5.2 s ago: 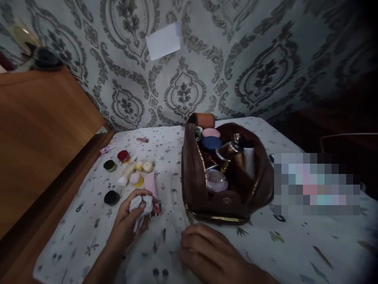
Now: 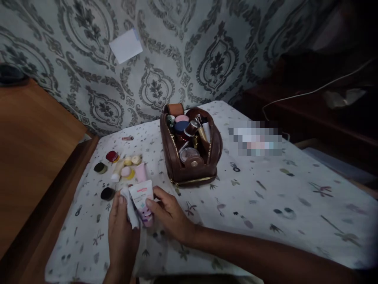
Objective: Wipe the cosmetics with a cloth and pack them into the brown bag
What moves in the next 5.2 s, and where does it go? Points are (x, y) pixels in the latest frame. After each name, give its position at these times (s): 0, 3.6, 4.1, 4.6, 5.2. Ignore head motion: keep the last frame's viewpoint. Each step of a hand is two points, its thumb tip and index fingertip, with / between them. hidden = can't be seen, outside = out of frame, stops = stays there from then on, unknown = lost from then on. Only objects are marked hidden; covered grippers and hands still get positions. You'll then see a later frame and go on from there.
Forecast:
white wiping cloth: (130, 207) hidden (179, 159) (183, 142) (187, 123)
white tube with pink cap: (143, 202) (183, 125) (182, 125) (185, 121) (191, 103)
right hand: (147, 198)/(148, 206) (180, 130)/(179, 125) (181, 131)/(182, 129) (187, 128)/(185, 132) (189, 105)/(184, 106)

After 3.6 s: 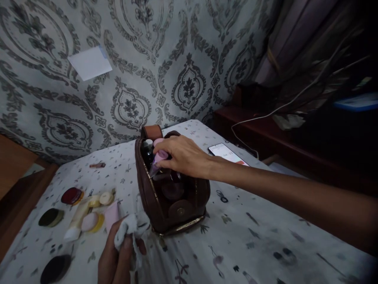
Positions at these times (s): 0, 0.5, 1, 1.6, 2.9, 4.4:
silver and red cosmetic bottle: (186, 190) (186, 190) (186, 190) (186, 190) (179, 158) (169, 161)
white wiping cloth: hidden (156, 222) (160, 190) (163, 162) (113, 151) (139, 137)
white tube with pink cap: (159, 156) (159, 156) (162, 152) (166, 136) (133, 143) (153, 149)
right hand: (157, 163)/(156, 156) (158, 164)/(159, 160) (164, 160)/(163, 164) (164, 138)/(159, 138) (187, 189)/(182, 191) (174, 162)/(167, 148)

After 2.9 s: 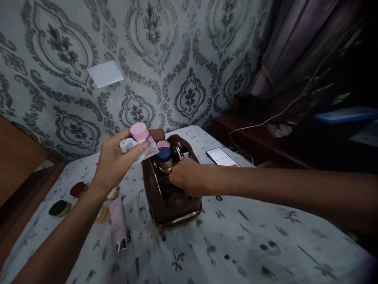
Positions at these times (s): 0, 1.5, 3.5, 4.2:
silver and red cosmetic bottle: (180, 156) (171, 158) (174, 163) (174, 166)
white wiping cloth: (128, 146) (148, 137) hidden hidden
white tube with pink cap: (144, 140) (158, 147) hidden (161, 161)
left hand: (150, 142)/(148, 138) (165, 138)/(160, 144) unknown
right hand: (186, 184)/(182, 186) (175, 160)/(169, 148) (171, 157)/(170, 146) (171, 158)/(168, 149)

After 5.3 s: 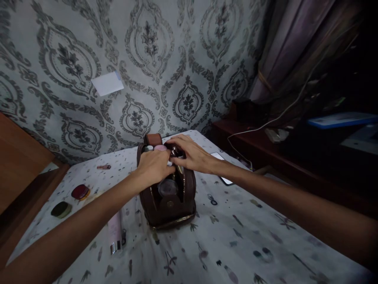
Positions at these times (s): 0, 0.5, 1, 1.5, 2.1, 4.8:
silver and red cosmetic bottle: (174, 158) (170, 159) (169, 159) (169, 159) (162, 165) (162, 167)
white wiping cloth: (169, 163) (166, 160) (167, 160) (165, 160) (137, 163) (51, 220)
left hand: (171, 165)/(167, 159) (167, 163)/(165, 155) (167, 163)/(166, 155) (166, 162)/(164, 153) (138, 154)/(140, 152) (53, 199)/(59, 197)
right hand: (172, 159)/(166, 146) (175, 162)/(171, 152) (174, 160)/(172, 156) (173, 159)/(173, 152) (172, 159)/(164, 152) (166, 163)/(166, 148)

